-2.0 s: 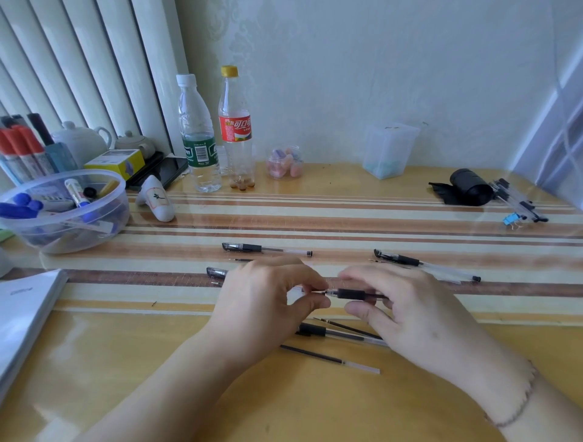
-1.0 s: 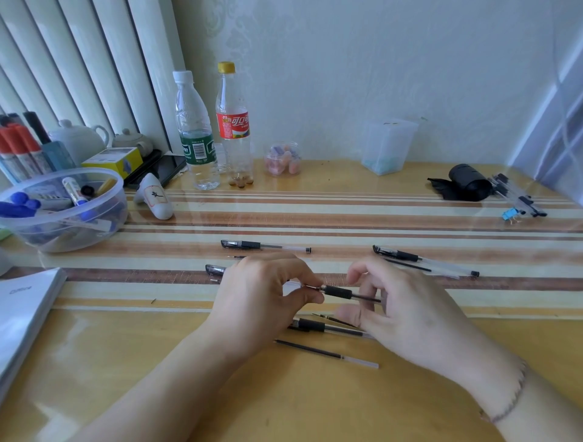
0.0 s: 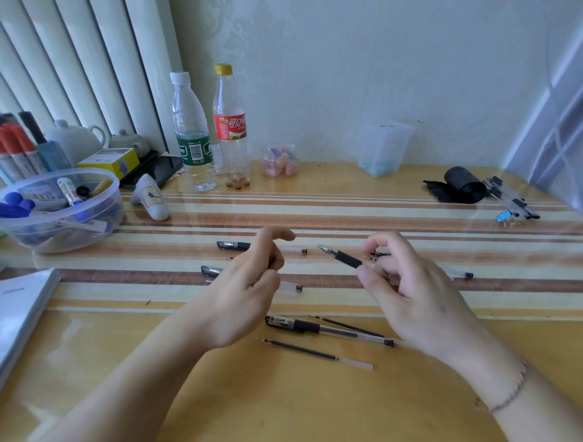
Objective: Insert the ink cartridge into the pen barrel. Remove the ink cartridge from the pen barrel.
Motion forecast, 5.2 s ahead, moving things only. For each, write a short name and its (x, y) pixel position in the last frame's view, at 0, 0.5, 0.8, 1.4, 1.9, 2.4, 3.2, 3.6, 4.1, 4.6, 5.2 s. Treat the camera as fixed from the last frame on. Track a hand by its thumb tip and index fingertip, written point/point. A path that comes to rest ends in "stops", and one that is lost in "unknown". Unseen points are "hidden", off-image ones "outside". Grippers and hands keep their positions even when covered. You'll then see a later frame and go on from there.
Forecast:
black gel pen: (360, 264) (360, 272) (350, 283) (393, 287) (400, 299) (413, 290) stops
black gel pen: (451, 272) (451, 272) (451, 272) (451, 272) (451, 272) (451, 272) (413, 241) (345, 268) (345, 279) (337, 276) (347, 277)
black ink cartridge: (361, 330) (361, 330) (361, 330) (361, 330) (361, 330) (385, 293) stops
left hand: (275, 270)/(300, 241) (295, 272)/(299, 268) (310, 284)/(314, 286) (311, 284)/(313, 256) (261, 260)/(269, 253) (270, 265)/(275, 258) (279, 266)/(276, 245) (299, 281)/(311, 278) (328, 289)/(316, 291) (308, 266)/(286, 292) (300, 256)/(285, 288)
right hand: (360, 270)/(361, 261) (355, 283)/(352, 270) (347, 290)/(344, 282) (391, 284)/(392, 285) (388, 345)/(374, 289) (424, 296)/(402, 288) (428, 241)/(422, 239) (345, 272)/(337, 276) (343, 280)/(343, 289) (346, 270)/(339, 280) (332, 294)/(339, 259)

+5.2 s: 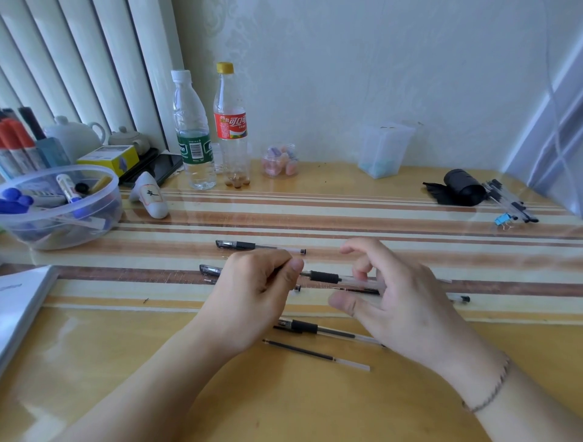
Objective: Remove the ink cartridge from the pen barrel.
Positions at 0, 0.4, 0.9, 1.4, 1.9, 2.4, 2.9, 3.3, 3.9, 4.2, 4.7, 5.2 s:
black gel pen: (346, 279) (404, 255) (417, 256) (451, 250) (419, 256) (381, 272) (390, 251) (387, 257) (365, 271) (409, 247) (346, 281) (350, 284)
black ink cartridge: (396, 271) (396, 271) (396, 271) (396, 271) (390, 262) (321, 277) (319, 255) (322, 257) (318, 263) (398, 199) (290, 277) hidden
black ink cartridge: (305, 274) (294, 245) (365, 254) (410, 258) (392, 256) stops
left hand: (299, 256)/(283, 288) (262, 234)/(257, 259) (286, 246)/(277, 271) (294, 264)/(285, 281) (306, 275)/(297, 275) (301, 276)/(298, 279) (285, 259)/(286, 261) (286, 260)/(286, 263) (303, 256)/(297, 252) (299, 244)/(284, 256) (317, 270)/(306, 262) (326, 288)/(310, 282)
right hand: (330, 295)/(338, 260) (401, 262)/(402, 261) (388, 259)/(386, 260) (427, 259)/(431, 261) (402, 265)/(404, 260) (361, 282)/(367, 273) (405, 243)/(395, 259) (403, 248)/(390, 263) (364, 268)/(362, 277) (419, 221)/(398, 237) (347, 287)/(344, 277) (337, 286)/(339, 278)

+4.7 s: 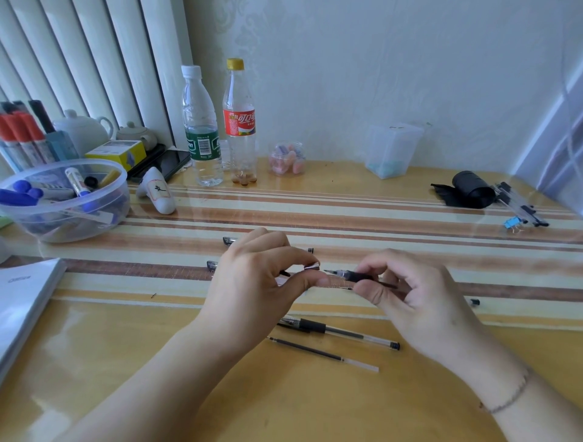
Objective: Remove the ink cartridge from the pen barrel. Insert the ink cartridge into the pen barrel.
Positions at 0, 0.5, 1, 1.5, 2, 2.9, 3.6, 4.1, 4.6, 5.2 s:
black gel pen: (372, 280) (373, 283) (373, 283) (347, 295) (356, 292) (362, 267) (361, 276) (356, 287) (360, 289) (422, 263)
left hand: (329, 269)/(316, 260) (336, 287)/(320, 281) (336, 277)/(318, 274) (331, 298)/(313, 295) (327, 294)/(309, 291) (288, 265)/(315, 230) (316, 283)/(326, 228) (326, 292)/(339, 224) (319, 295)/(342, 239) (294, 257)/(282, 222)
right hand: (358, 287)/(354, 277) (349, 285)/(349, 278) (353, 286)/(352, 279) (348, 293)/(333, 286) (338, 310)/(341, 289) (369, 275)/(366, 274) (359, 285)/(362, 280) (353, 294)/(355, 287) (351, 295)/(351, 292) (415, 269)/(421, 269)

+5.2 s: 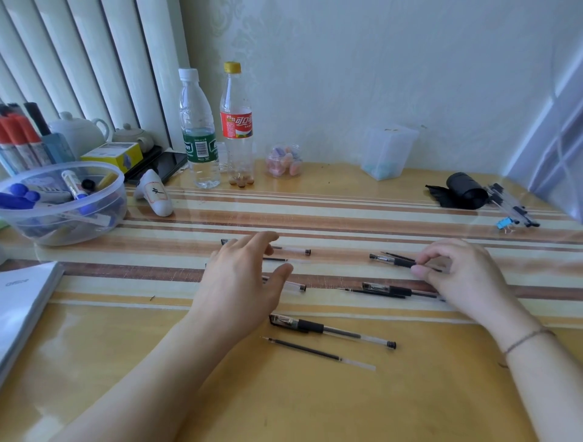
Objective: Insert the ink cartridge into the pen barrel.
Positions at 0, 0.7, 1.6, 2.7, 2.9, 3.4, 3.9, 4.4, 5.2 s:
black gel pen: (278, 248) (278, 248) (323, 264) (322, 260) (336, 259) (381, 250) (382, 247) (356, 250) (352, 252)
black ink cartridge: (275, 260) (275, 260) (275, 260) (275, 260) (275, 260) (275, 260) (270, 259) (271, 235) (289, 245)
black ink cartridge: hidden hidden hidden hidden (291, 251) (295, 237) (345, 228) (328, 247) (297, 259)
left hand: (292, 259)/(280, 224) (234, 240)/(239, 224) (306, 266)/(295, 270) (286, 248)/(290, 264) (276, 242)/(278, 261) (249, 226)/(252, 246) (242, 245)/(246, 245) (231, 232)/(241, 234) (246, 239)/(256, 242)
right hand: (410, 269)/(416, 269) (288, 240)/(289, 234) (323, 256)/(322, 264) (321, 261)/(324, 263) (332, 271)/(340, 264) (346, 243)/(343, 237) (369, 242)/(361, 244) (346, 247)/(350, 253) (334, 247)/(321, 233)

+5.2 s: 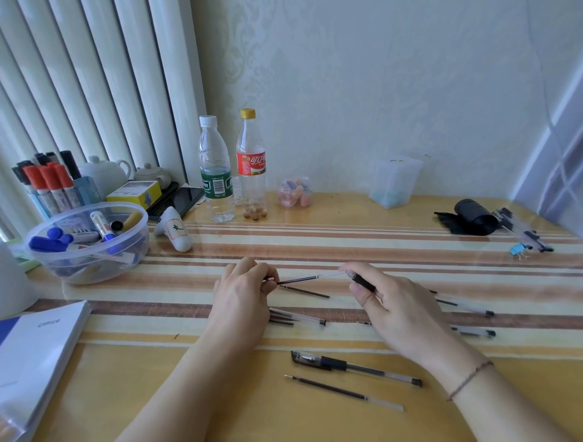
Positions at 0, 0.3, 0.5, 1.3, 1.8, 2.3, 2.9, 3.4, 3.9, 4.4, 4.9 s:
black gel pen: (369, 286) (369, 289) (368, 292) (368, 288) (354, 299) (337, 308) (341, 304) (347, 309) (351, 298) (351, 300) (343, 306)
black ink cartridge: (306, 279) (307, 280) (309, 284) (340, 275) hidden hidden hidden hidden hidden hidden hidden
left hand: (264, 274)/(274, 278) (264, 276)/(275, 281) (263, 281)/(273, 284) (310, 278)/(309, 272) (326, 296)/(320, 293) (327, 309)/(327, 300) (319, 299)/(318, 292) (324, 297)/(321, 301) (293, 285)/(301, 259) (310, 296)/(320, 257) (318, 302)/(331, 255)
right hand: (352, 282)/(338, 268) (351, 287)/(336, 274) (350, 289)/(335, 276) (353, 283)/(343, 286) (340, 299)/(329, 294) (339, 302)/(338, 316) (343, 305)/(347, 320) (363, 308)/(356, 331) (345, 303)/(349, 304) (344, 306)/(343, 302) (346, 301)/(342, 311)

